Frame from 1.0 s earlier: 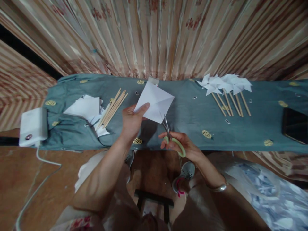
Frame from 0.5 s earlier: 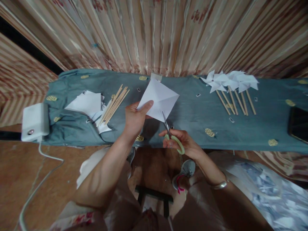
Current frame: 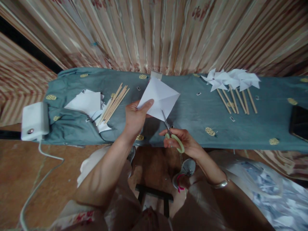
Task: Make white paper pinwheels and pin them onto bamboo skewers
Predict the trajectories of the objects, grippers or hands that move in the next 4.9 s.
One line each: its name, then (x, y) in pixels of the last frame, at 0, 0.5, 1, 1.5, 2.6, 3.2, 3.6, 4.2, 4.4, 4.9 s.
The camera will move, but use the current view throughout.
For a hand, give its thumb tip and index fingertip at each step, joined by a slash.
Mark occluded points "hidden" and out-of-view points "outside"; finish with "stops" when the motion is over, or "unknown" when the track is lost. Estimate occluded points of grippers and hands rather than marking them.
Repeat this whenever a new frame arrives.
white paper square: (159, 99) (158, 99) (157, 98) (160, 100) (162, 102) (162, 102) (162, 101) (157, 98) (157, 99) (172, 122)
green-handled scissors: (169, 132) (169, 131) (168, 130) (169, 130) (170, 129) (170, 129) (170, 129) (172, 132) (183, 129) (197, 117)
left hand: (154, 100)/(153, 102) (154, 99)/(152, 103) (153, 99)/(151, 102) (155, 100)/(154, 104) (157, 102)/(156, 106) (158, 102)/(157, 106) (157, 102)/(156, 106) (154, 99)/(152, 103) (154, 99)/(151, 103) (170, 120)/(166, 120)
right hand: (165, 142)/(161, 137) (165, 141)/(161, 137) (163, 141)/(161, 137) (163, 140)/(162, 136) (163, 139)/(164, 136) (162, 140)/(164, 136) (162, 139)/(164, 136) (167, 141)/(165, 138) (177, 136)/(173, 134) (186, 124)/(186, 118)

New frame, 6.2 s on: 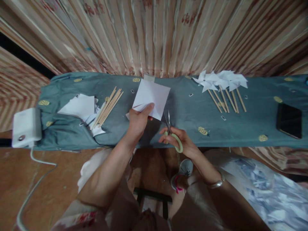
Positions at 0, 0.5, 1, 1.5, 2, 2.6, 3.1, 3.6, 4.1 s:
white paper square: (151, 99) (156, 101) (157, 101) (156, 101) (155, 101) (157, 103) (158, 103) (160, 103) (161, 105)
left hand: (155, 104)/(152, 106) (157, 105)/(155, 107) (159, 105)/(155, 108) (158, 106)/(156, 108) (157, 106)/(154, 108) (159, 107)/(156, 109) (160, 111)/(156, 113) (161, 112)/(157, 115) (162, 113)/(158, 116)
right hand: (163, 137)/(162, 134) (160, 141)/(161, 140) (160, 140)/(161, 140) (159, 140)/(161, 139) (158, 142)/(161, 138) (158, 141)/(161, 137) (158, 141)/(161, 137) (159, 139)/(162, 137) (159, 139)/(163, 136)

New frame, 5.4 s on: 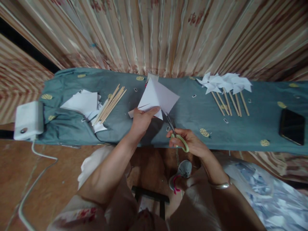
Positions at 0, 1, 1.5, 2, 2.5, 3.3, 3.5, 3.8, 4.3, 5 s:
white paper square: (157, 98) (174, 124) (174, 120) (176, 116) (178, 111) (149, 96) (151, 97) stops
green-handled scissors: (175, 133) (197, 110) (195, 110) (198, 109) (201, 107) (165, 128) stops
left hand: (160, 107)/(157, 107) (165, 125)/(166, 127) (167, 124)/(165, 126) (162, 119)/(161, 122) (160, 110)/(161, 111) (141, 96)/(146, 99) (143, 97)/(148, 99) (144, 99)/(149, 99) stops
right hand: (169, 142)/(169, 140) (183, 115)/(184, 110) (179, 115)/(182, 111) (182, 115)/(186, 111) (184, 110)/(189, 108) (160, 132)/(158, 131) (159, 134)/(157, 134) stops

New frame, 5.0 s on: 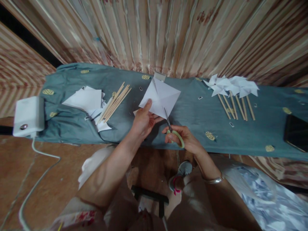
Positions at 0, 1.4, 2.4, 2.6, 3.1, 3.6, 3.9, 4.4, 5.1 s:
white paper square: (160, 98) (161, 100) (162, 102) (161, 102) (160, 100) (160, 104) (170, 123) (176, 104) (156, 96)
green-handled scissors: (171, 130) (171, 128) (171, 127) (170, 127) (171, 130) (191, 125) (201, 117) (203, 109) (170, 130)
left hand: (151, 100)/(157, 99) (153, 100)/(157, 101) (154, 103)/(160, 105) (154, 103)/(159, 104) (153, 101)/(156, 103) (153, 103)/(154, 104) (167, 116)/(164, 120) (176, 114)/(174, 114) (150, 100)/(152, 99)
right hand: (166, 135)/(164, 136) (163, 135)/(165, 136) (162, 136)/(165, 135) (162, 135)/(165, 136) (164, 137)/(166, 138) (184, 129)/(181, 128) (186, 123)/(189, 116) (185, 110)/(191, 109) (162, 135)/(161, 131)

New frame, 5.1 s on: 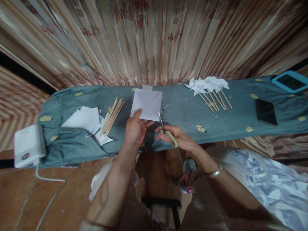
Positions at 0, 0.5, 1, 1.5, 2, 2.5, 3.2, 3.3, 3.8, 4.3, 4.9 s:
white paper square: (147, 105) (151, 105) (152, 104) (150, 105) (150, 105) (149, 105) (152, 107) (153, 107) (152, 107) (152, 107) (144, 106)
green-handled scissors: (165, 130) (165, 132) (165, 132) (163, 132) (163, 132) (163, 132) (163, 130) (163, 130) (162, 130) (162, 130) (172, 134)
left hand: (143, 109)/(144, 108) (146, 110)/(148, 109) (146, 109)/(147, 108) (145, 108)/(146, 111) (144, 109)/(146, 110) (144, 110)/(146, 111) (146, 112)/(149, 113) (147, 112)/(149, 113) (146, 112)/(149, 113) (146, 112)/(148, 113) (140, 111)/(141, 109)
right hand: (158, 135)/(158, 133) (160, 139)/(159, 137) (160, 139)/(159, 138) (159, 139)/(160, 138) (158, 142)/(160, 138) (157, 140)/(159, 138) (157, 139)/(159, 138) (157, 138)/(159, 137) (156, 139)/(159, 137) (155, 139)/(158, 138) (168, 143)/(171, 139)

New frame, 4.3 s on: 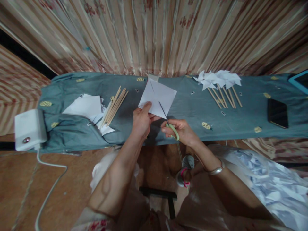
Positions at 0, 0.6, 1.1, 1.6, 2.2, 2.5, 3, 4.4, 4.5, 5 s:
white paper square: (157, 98) (149, 96) (164, 114) (164, 117) stops
green-handled scissors: (168, 123) (177, 128) (190, 116) (190, 113) (188, 114) (188, 114) (192, 112) (192, 112) hidden hidden
green and white glue stick: hidden hidden (147, 109) (147, 109) (146, 108) (147, 108) (162, 109) (181, 106) (181, 105) (176, 106)
white glue stick cap: hidden hidden (138, 113) (138, 113) (137, 114) (138, 113) (150, 120) (140, 108) stops
left hand: (152, 102)/(154, 103) (145, 101)/(146, 99) (160, 115)/(163, 115) (165, 124)/(168, 127) (144, 113)/(140, 103) (142, 115)/(142, 108) (155, 111)/(157, 117) (155, 117)/(160, 111) (161, 124)/(165, 116) (168, 135)/(168, 122)
right hand: (160, 132)/(162, 131) (172, 137)/(174, 133) (192, 123)/(195, 115) (192, 119)/(195, 111) (188, 114)/(192, 107) (185, 110)/(187, 104) (165, 113)/(162, 111) (180, 109)/(173, 103) (179, 107)/(175, 103) (168, 111)/(171, 109)

